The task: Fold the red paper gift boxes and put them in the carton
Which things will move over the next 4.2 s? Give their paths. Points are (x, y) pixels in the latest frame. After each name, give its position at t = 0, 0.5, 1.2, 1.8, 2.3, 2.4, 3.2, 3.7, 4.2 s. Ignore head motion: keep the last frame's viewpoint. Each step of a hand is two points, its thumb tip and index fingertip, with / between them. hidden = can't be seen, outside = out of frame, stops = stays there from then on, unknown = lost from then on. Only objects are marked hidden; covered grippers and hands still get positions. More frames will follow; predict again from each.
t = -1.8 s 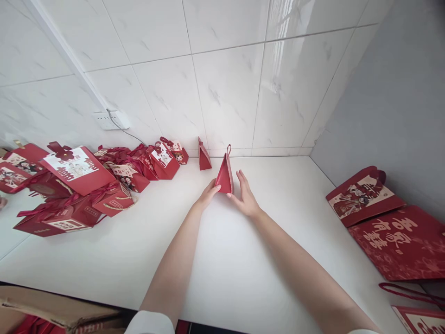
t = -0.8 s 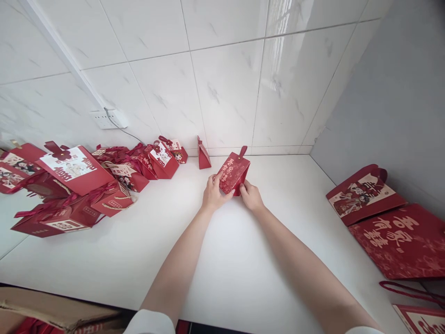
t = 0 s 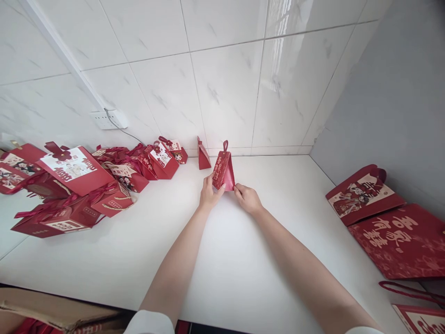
red triangular gift box with gold characters and ribbon loop: (224, 173) (226, 172) (235, 178) (234, 177) (230, 176) stops
left hand: (224, 185)/(215, 172) (225, 188)/(216, 171) (231, 195)/(225, 175) (228, 190)/(224, 175) (216, 181)/(224, 180) (217, 180)/(222, 180) (221, 180)/(221, 186) stops
right hand: (236, 189)/(237, 195) (235, 189)/(236, 195) (243, 184)/(245, 193) (243, 183)/(242, 189) (241, 181)/(239, 183) (244, 179)/(243, 183) (240, 181)/(246, 191) stops

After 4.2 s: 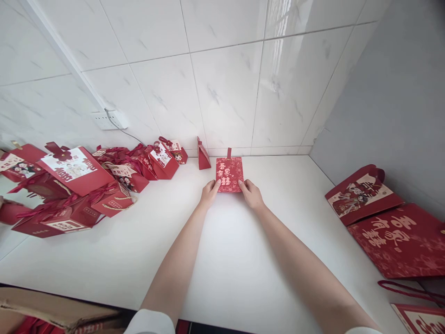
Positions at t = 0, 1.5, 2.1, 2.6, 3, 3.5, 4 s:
red triangular gift box with gold characters and ribbon loop: (229, 174) (228, 180) (229, 190) stops
left hand: (221, 181)/(221, 186) (215, 179)/(218, 182) (225, 186)/(225, 174) (228, 190)/(227, 179) (228, 189)/(227, 179) (228, 188)/(227, 179) (230, 181)/(227, 176)
right hand: (240, 181)/(246, 190) (239, 189)/(240, 183) (237, 190)/(237, 178) (237, 190)/(236, 181) (237, 190)/(234, 181) (237, 190)/(234, 181) (237, 190)/(243, 174)

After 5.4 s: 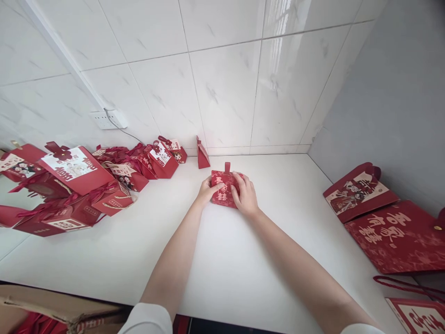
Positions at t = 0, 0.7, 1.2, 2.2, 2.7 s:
red triangular gift box with gold characters and ribbon loop: (225, 188) (228, 175) (229, 171) (225, 180) (228, 176)
left hand: (223, 183)/(222, 176) (219, 180)/(220, 183) (207, 176)/(218, 178) (210, 177)/(222, 180) (216, 180)/(218, 185)
right hand: (233, 186)/(234, 171) (239, 180)/(239, 171) (236, 186)/(240, 172) (233, 188)/(231, 178) (236, 183)/(241, 170)

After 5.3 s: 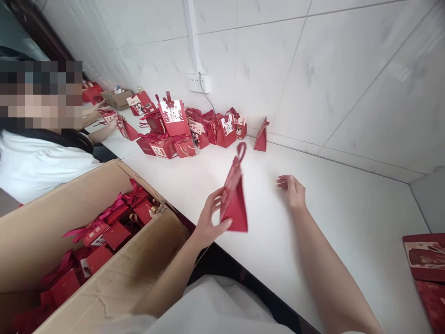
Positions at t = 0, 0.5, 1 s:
red triangular gift box with gold characters and ribbon loop: (234, 198) (123, 241) (13, 284)
right hand: (292, 176)/(280, 179) (288, 182)/(284, 183) (287, 186)/(285, 187)

